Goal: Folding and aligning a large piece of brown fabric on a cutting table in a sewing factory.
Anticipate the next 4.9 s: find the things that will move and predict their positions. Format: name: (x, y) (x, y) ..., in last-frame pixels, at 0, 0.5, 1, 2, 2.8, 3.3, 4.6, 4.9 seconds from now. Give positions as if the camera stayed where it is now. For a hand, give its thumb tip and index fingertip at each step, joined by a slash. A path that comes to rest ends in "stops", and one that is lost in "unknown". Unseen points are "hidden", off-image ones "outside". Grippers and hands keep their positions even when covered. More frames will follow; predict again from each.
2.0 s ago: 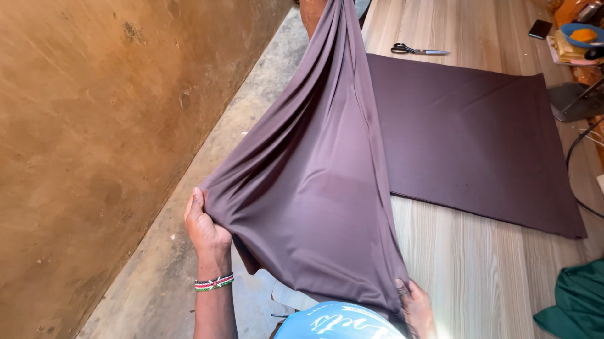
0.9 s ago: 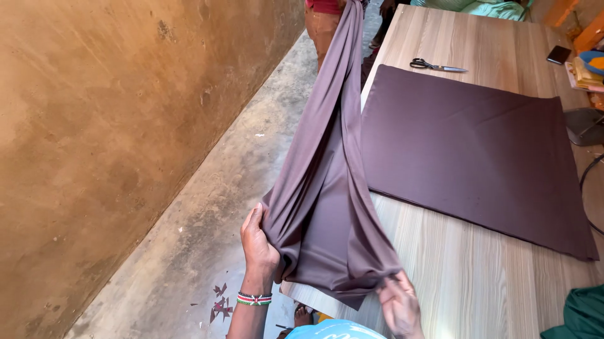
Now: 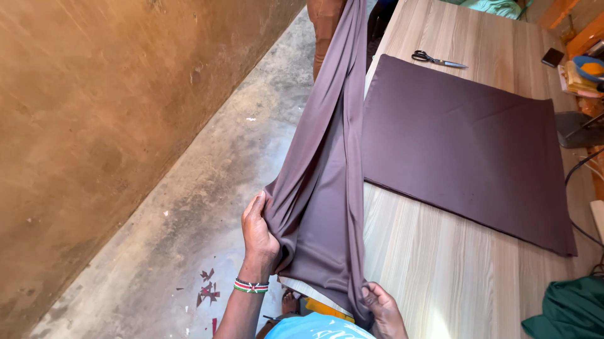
large brown fabric piece: (326, 179) (322, 182) (317, 164) (347, 148) (358, 163) (286, 153) (283, 130) (280, 122)
left hand: (262, 193)/(266, 200) (253, 188)/(257, 196) (283, 202)/(283, 204) (333, 247)/(334, 249) (292, 195)/(296, 199) (251, 200)/(253, 196) (260, 197)/(257, 201) (281, 204)/(285, 204)
right hand: (362, 291)/(361, 288) (384, 298)/(385, 290) (341, 266)/(345, 270) (331, 261)/(338, 268) (406, 238)/(410, 238) (308, 233)/(309, 229) (297, 223)/(294, 220) (286, 212)/(285, 207)

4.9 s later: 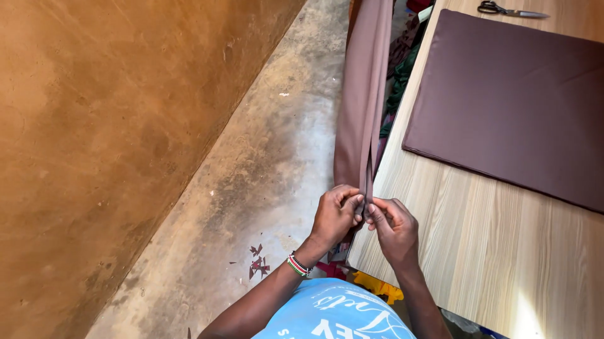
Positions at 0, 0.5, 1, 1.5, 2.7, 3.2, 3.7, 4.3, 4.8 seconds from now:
large brown fabric piece: (361, 108) (388, 114) (345, 109) (355, 100) (361, 75) (340, 137) (346, 134) (357, 115) (225, 96)
left hand: (361, 195)/(365, 195) (285, 162)/(287, 166) (341, 186)/(346, 186) (357, 185)/(364, 187) (340, 199)/(347, 203) (343, 198)/(350, 204) (344, 198)/(352, 203) (346, 177)/(350, 188) unknown
right hand: (374, 206)/(371, 200) (481, 215)/(483, 218) (361, 209)/(360, 206) (359, 197)/(362, 192) (344, 210)/(344, 201) (345, 203)/(346, 201) (344, 205)/(344, 205) (363, 181)/(350, 179) (334, 194)/(329, 192)

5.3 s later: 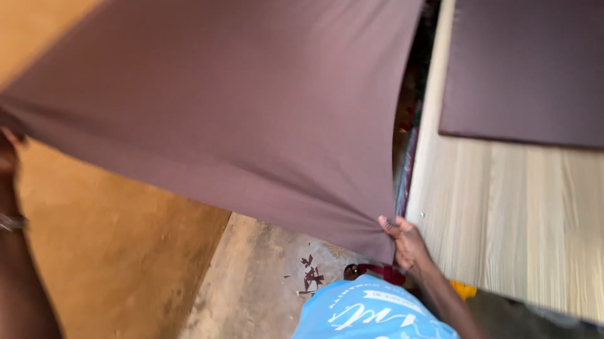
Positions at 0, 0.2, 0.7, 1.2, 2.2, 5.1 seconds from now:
large brown fabric piece: (255, 108) (330, 100) (524, 54) outside outside (596, 46)
left hand: (20, 119)/(38, 126) (152, 154)/(153, 151) (314, 145)/(312, 145) (390, 126)/(389, 128) (428, 126)/(423, 126) (441, 122)/(438, 126)
right hand: (382, 218)/(396, 217) (457, 209)/(458, 213) outside outside outside (543, 208)/(541, 196)

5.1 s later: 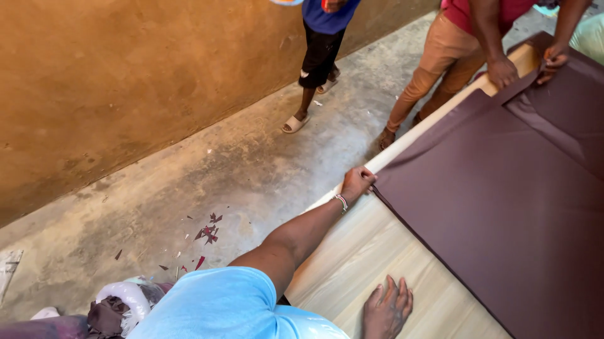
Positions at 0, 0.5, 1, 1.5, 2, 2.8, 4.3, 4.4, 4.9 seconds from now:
large brown fabric piece: (510, 202) (478, 176) (445, 171) (485, 207) (506, 202) (451, 169) (485, 196) (474, 194) (484, 213)
left hand: (377, 178)/(373, 179) (375, 182)/(374, 181) (369, 179)/(370, 180) (368, 180)/(362, 176) (380, 176)/(374, 173) (377, 177)/(373, 174) (374, 176)/(370, 171) (372, 175)/(369, 170) (365, 177)/(364, 174)

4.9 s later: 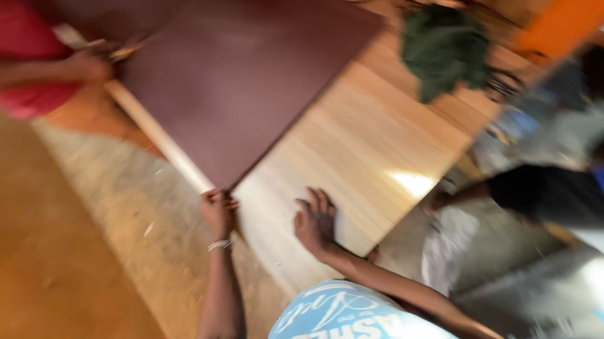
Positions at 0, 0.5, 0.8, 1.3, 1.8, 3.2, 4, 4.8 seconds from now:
large brown fabric piece: (245, 80) (236, 81) (225, 85) (218, 78) (235, 76) (262, 29) (276, 39) (273, 47)
left hand: (221, 192)/(218, 192) (223, 189)/(222, 193) (222, 189)/(221, 191) (227, 187)/(222, 191) (227, 188)/(226, 190) (230, 189)/(230, 192) stops
right hand: (300, 215)/(297, 202) (298, 216)/(295, 205) (294, 216)/(291, 206) (296, 214)/(295, 203) (300, 216)/(295, 204) (374, 36)/(368, 25) (377, 45)/(372, 38) (369, 57)/(365, 49)

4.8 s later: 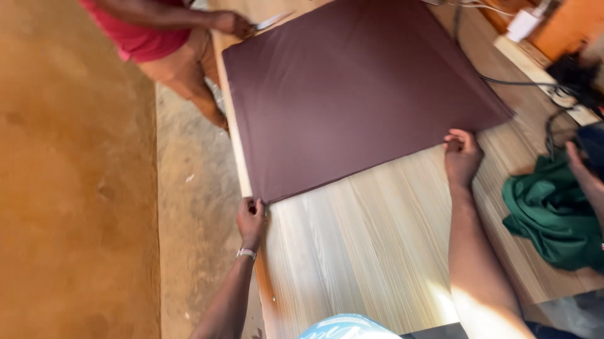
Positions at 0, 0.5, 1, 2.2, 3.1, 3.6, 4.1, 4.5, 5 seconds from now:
large brown fabric piece: (354, 99) (346, 96) (334, 97) (181, 184) stops
long brown fabric length: hidden hidden (176, 61) (191, 182) (126, 256) (166, 223) (174, 228) (178, 188) (174, 188)
left hand: (259, 200)/(255, 200) (261, 201)/(262, 188) (257, 203)/(260, 195) (109, 254)/(113, 241) outside (26, 312)/(20, 308) (149, 290)/(168, 277) (154, 227)/(153, 214) (203, 291)/(198, 287)
right hand: (452, 140)/(450, 130) (412, 167)/(410, 165) (361, 193)/(354, 188) (188, 221)/(175, 219) (220, 328)/(230, 314) (264, 317)/(272, 292) outside outside (198, 291)/(208, 298)

